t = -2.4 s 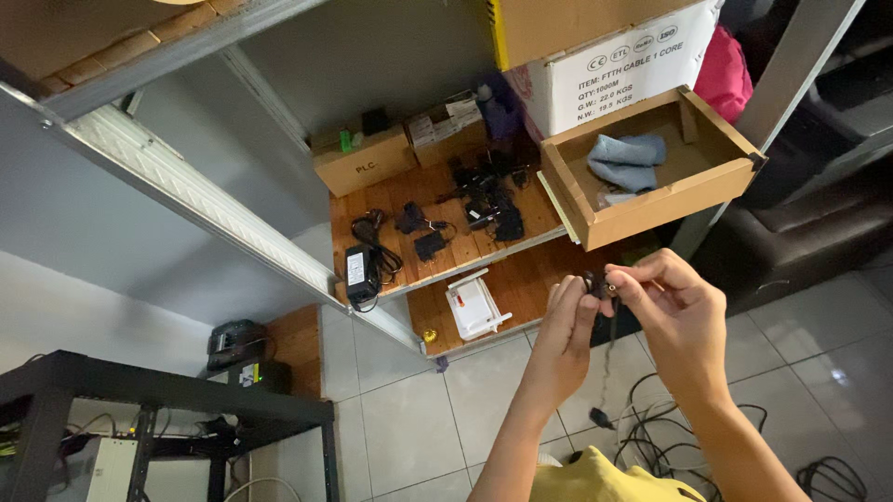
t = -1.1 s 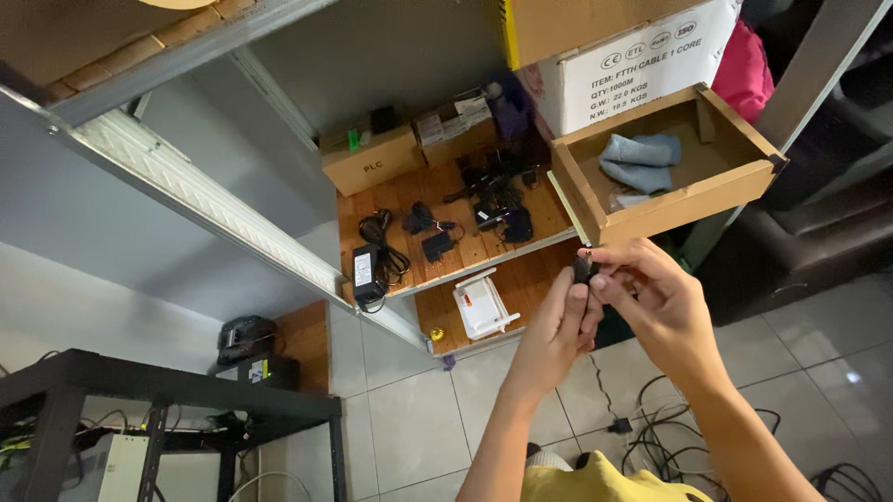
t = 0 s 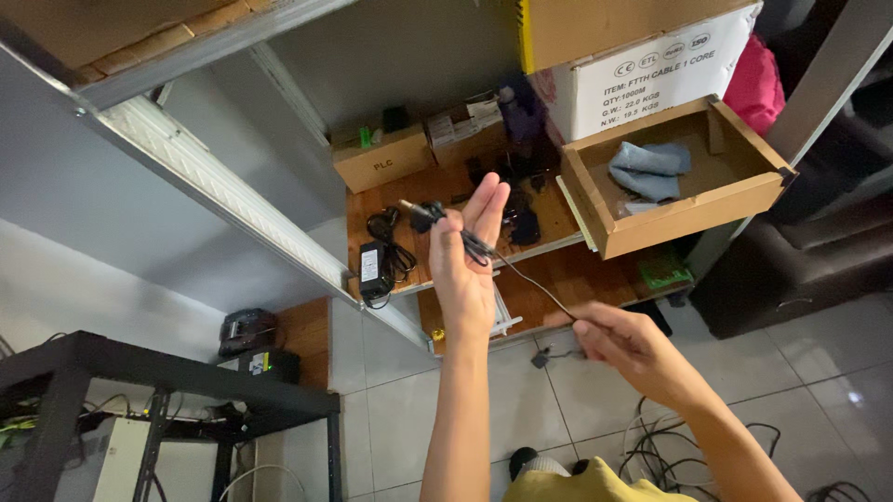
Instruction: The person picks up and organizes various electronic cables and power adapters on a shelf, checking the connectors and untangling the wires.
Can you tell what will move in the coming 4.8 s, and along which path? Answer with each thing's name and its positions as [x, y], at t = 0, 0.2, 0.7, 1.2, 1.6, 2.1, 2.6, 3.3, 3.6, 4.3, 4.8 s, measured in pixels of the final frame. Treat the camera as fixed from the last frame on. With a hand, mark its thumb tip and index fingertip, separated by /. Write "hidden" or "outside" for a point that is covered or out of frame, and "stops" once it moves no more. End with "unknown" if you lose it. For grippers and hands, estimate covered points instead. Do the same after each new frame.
black power adapter with thin cable: [477, 251] [488, 254] [542, 278] [589, 297] [598, 302] [631, 328] [626, 327] [608, 341] [616, 346] [546, 312] [507, 290]
left hand: [442, 221]/[463, 230] [455, 224]/[476, 234] [520, 239]/[543, 254] [588, 277]/[595, 299] [592, 290]/[601, 315] [621, 330]/[637, 354] [619, 335]/[634, 348] [600, 344]/[638, 355] [612, 358]/[649, 350] [536, 291]/[553, 296] [502, 275]/[519, 278]
right hand: [579, 328]/[555, 322] [586, 334]/[563, 310] [600, 338]/[593, 323] [618, 318]/[614, 306] [626, 320]/[626, 307] [650, 319]/[649, 293] [654, 309]/[636, 297] [629, 324]/[604, 295] [637, 314]/[604, 292] [575, 345]/[580, 319] [519, 317]/[520, 290]

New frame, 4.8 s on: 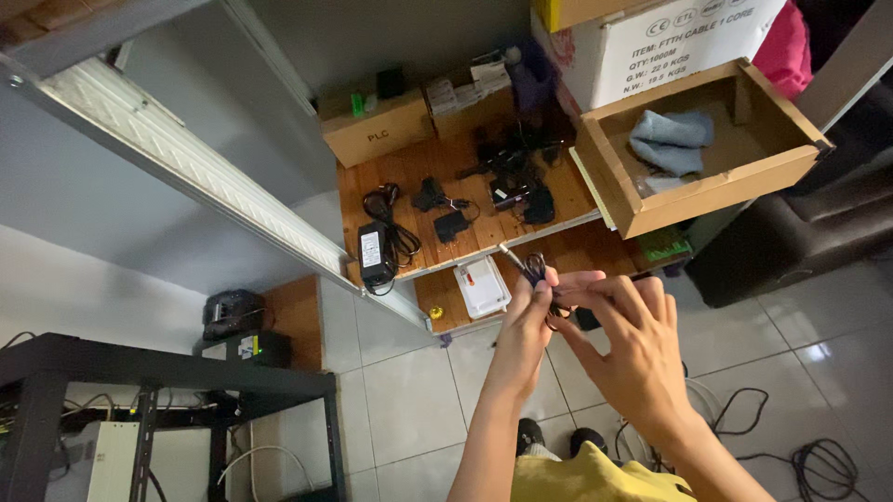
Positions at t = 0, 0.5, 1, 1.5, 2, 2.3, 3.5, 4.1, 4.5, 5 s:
black power adapter with thin cable: [550, 294] [522, 293] [469, 285] [476, 304] [464, 297] [474, 289] [477, 297] [476, 272] [470, 281] [471, 285]
left hand: [542, 276]/[562, 280] [504, 269]/[522, 272] [465, 265]/[479, 283] [459, 311]/[477, 336] [455, 299]/[475, 316] [468, 296]/[493, 300] [469, 288]/[495, 286] [465, 272]/[491, 297] [456, 276]/[489, 305] [457, 284]/[504, 298]
right hand: [564, 326]/[568, 296] [538, 310]/[538, 305] [528, 329]/[518, 315] [483, 312]/[465, 276] [515, 293]/[507, 299] [511, 285]/[509, 290] [481, 291]/[486, 285] [475, 272]/[471, 238] [469, 272]/[460, 261] [471, 268]/[460, 264]

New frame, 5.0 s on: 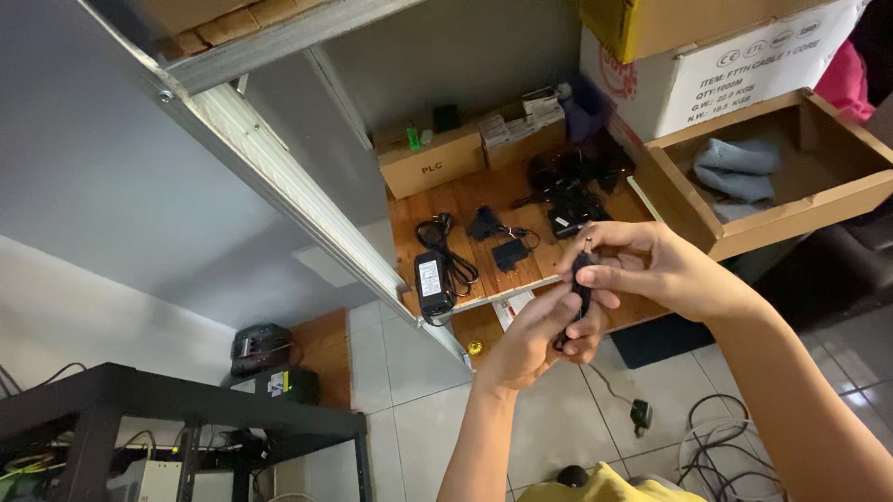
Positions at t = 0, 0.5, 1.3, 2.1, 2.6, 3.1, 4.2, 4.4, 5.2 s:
black power adapter with thin cable: [579, 293] [581, 294] [544, 281] [558, 271] [525, 277] [517, 271] [574, 274] [581, 280] [599, 310]
left hand: [568, 290]/[611, 307] [567, 285]/[609, 296] [528, 258]/[549, 272] [552, 270]/[581, 263] [512, 262]/[525, 257] [493, 250]/[508, 242] [569, 275]/[594, 284] [575, 283]/[598, 293] [583, 312]/[591, 349]
right hand: [581, 275]/[565, 272] [592, 258]/[570, 263] [618, 274]/[619, 257] [585, 318]/[593, 300] [577, 332]/[583, 312] [594, 336]/[589, 321] [605, 300]/[599, 297] [604, 299]/[618, 277] [618, 300]/[620, 285]

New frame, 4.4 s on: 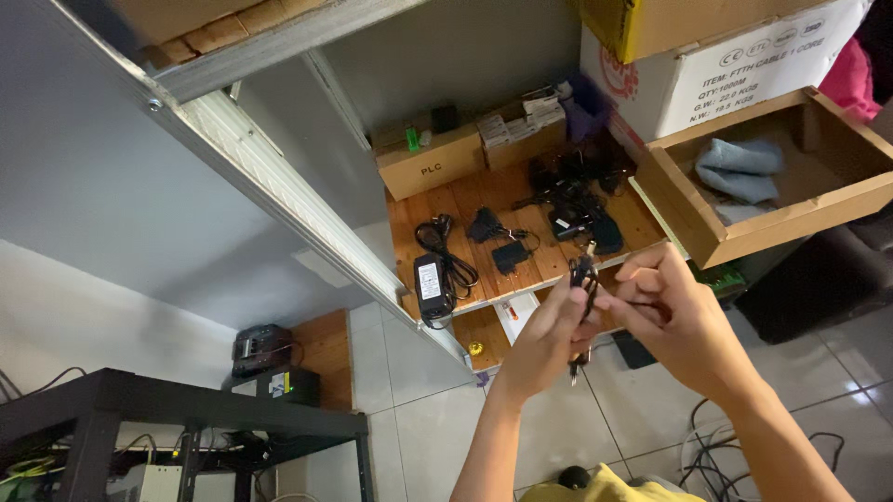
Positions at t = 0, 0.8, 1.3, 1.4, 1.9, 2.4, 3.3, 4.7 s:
black power adapter with thin cable: [583, 286] [602, 317] [590, 306] [590, 305] [586, 291] [588, 297] [602, 298] [611, 307]
left hand: [577, 289]/[601, 299] [586, 318]/[593, 356] [572, 314]/[604, 320] [579, 313]/[600, 321] [583, 302]/[599, 306] [592, 306]/[601, 311] [598, 307]/[626, 301] [604, 308]/[627, 325]
right hand: [606, 305]/[621, 283] [622, 307]/[623, 291] [625, 297]/[618, 287] [627, 301]/[615, 286] [615, 297]/[619, 275] [613, 294]/[614, 286] [604, 299]/[577, 283] [615, 272]/[595, 266]

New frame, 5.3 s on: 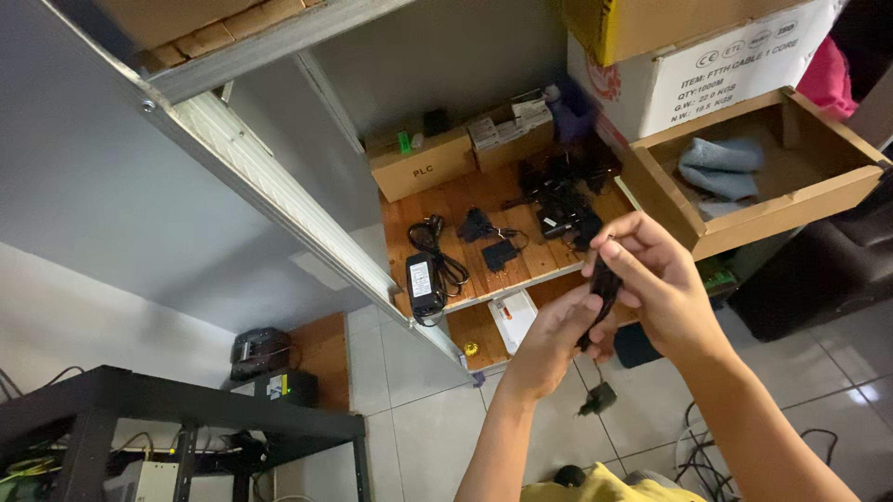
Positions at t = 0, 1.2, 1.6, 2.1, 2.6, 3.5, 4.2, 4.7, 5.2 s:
black power adapter with thin cable: [601, 296] [714, 283] [753, 305] [688, 269] [682, 260] [762, 282] [768, 294] [771, 300] [741, 299]
left hand: [590, 293]/[623, 309] [710, 271]/[735, 301] [753, 306]/[772, 326] [678, 235]/[702, 248] [671, 232]/[691, 246] [783, 266]/[793, 270] [769, 280]/[760, 297] [769, 304]/[764, 301] [731, 297]/[758, 314]
right hand: [608, 243]/[599, 243] [722, 259]/[688, 273] [771, 271]/[722, 286] [755, 310]/[705, 313] [762, 328]/[741, 308] [807, 312]/[822, 290] [804, 320]/[806, 293] [823, 330]/[823, 304] [799, 318]/[801, 304]

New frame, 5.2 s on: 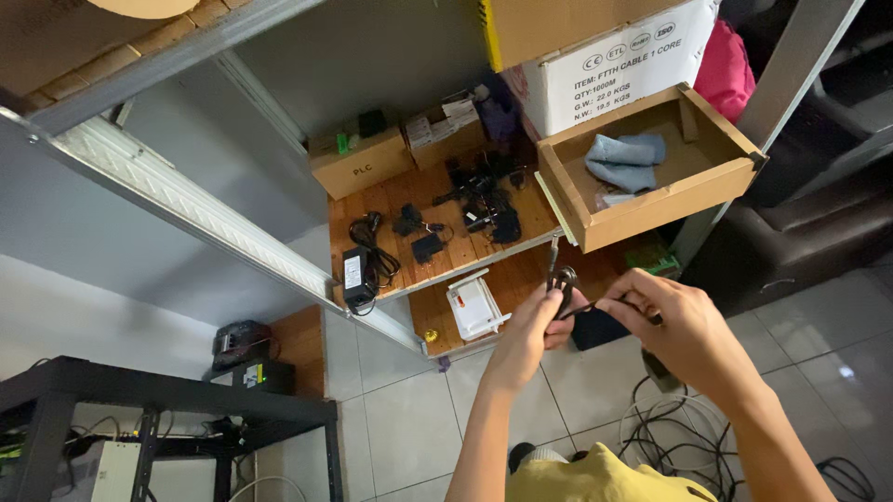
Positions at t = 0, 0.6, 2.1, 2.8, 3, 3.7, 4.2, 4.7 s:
black power adapter with thin cable: [565, 294] [589, 293] [493, 263] [466, 272] [464, 277] [394, 276] [392, 279] [412, 277]
left hand: [556, 292]/[582, 307] [579, 297]/[596, 312] [485, 252]/[507, 230] [463, 261]/[478, 282] [460, 269]/[472, 285] [368, 254]/[387, 261] [376, 262]/[391, 284] [412, 283]/[424, 304]
right hand: [605, 310]/[612, 298] [620, 273]/[610, 279] [505, 274]/[492, 230] [464, 265]/[463, 238] [460, 263]/[464, 247] [422, 321]/[420, 314] [450, 301]/[450, 291] [446, 303]/[437, 292]

